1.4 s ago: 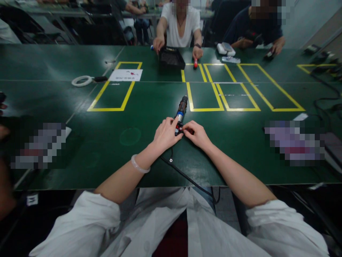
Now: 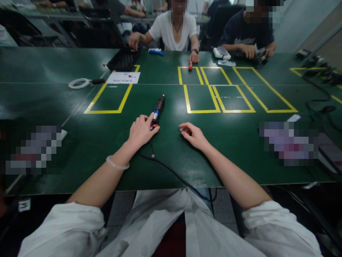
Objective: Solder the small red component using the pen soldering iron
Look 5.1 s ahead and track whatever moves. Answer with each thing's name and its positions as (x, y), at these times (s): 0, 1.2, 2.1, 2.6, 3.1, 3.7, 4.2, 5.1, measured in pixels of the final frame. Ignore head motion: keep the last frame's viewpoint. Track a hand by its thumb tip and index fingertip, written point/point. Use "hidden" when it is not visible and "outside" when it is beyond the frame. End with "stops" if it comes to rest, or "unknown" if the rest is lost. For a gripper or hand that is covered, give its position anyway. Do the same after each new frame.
black and blue corded pen tool: (157, 112) (100, 105) stops
left hand: (158, 127)/(154, 114) (102, 116)/(96, 115) (178, 133)/(176, 129) stops

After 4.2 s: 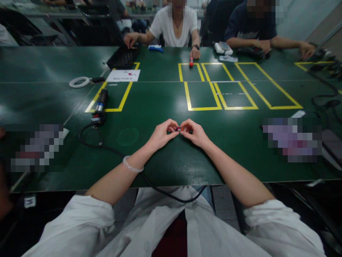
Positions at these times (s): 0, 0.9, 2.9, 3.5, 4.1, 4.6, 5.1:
black and blue corded pen tool: (100, 106) (100, 106) (107, 104) (174, 112) (180, 114) (181, 114) (171, 112)
left hand: (179, 133)/(178, 129) (179, 131)/(178, 129) (119, 121)/(109, 114) (176, 133)/(171, 120) (180, 135)/(177, 120) (183, 133)/(177, 118) (168, 128)/(163, 114)

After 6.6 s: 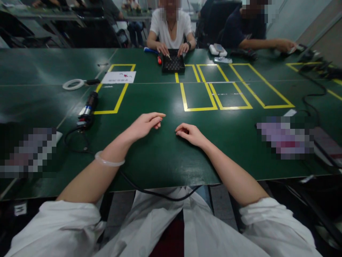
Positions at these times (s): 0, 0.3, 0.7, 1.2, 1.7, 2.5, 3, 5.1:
black and blue corded pen tool: (89, 109) (89, 109) (89, 109) (89, 109) (89, 109) (89, 109) (89, 109) (96, 109)
left hand: (162, 119)/(164, 117) (178, 131)/(179, 122) (174, 127)/(174, 132) (177, 134)/(175, 133) (176, 134)/(175, 131) (176, 137)/(173, 130) (175, 137)/(174, 131) (108, 124)/(97, 119)

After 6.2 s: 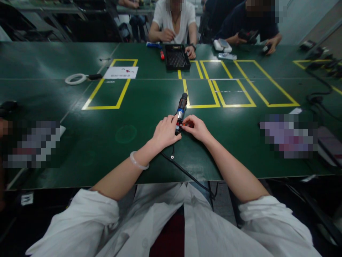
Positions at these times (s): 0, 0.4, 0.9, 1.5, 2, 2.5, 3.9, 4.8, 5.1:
black and blue corded pen tool: (181, 112) (181, 112) (182, 111) (147, 106) (106, 100) (103, 99) (101, 101) stops
left hand: (179, 133)/(179, 117) (181, 133)/(179, 118) (184, 125)/(178, 117) (149, 120)/(142, 109) (115, 113)/(103, 106) (105, 111)/(96, 108) (179, 123)/(178, 127) (180, 129)/(178, 126) (180, 130)/(177, 126)

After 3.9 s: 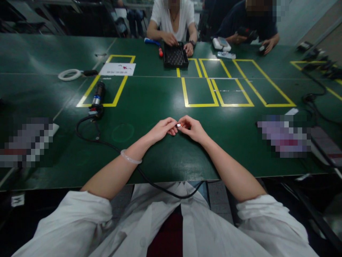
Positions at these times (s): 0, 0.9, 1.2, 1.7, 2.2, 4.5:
left hand: (178, 122)/(176, 126) (179, 128)/(177, 125) stops

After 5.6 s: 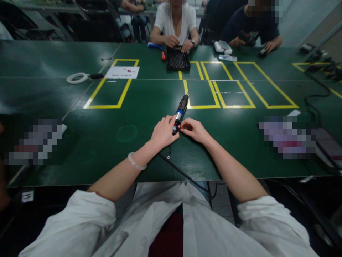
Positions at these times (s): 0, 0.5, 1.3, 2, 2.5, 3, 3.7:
black and blue corded pen tool: (180, 113) (181, 112) (179, 111) (109, 102) hidden hidden (90, 104)
left hand: (177, 132)/(177, 117) (180, 132)/(177, 117) (176, 128)/(174, 114) (116, 115)/(105, 108) unknown

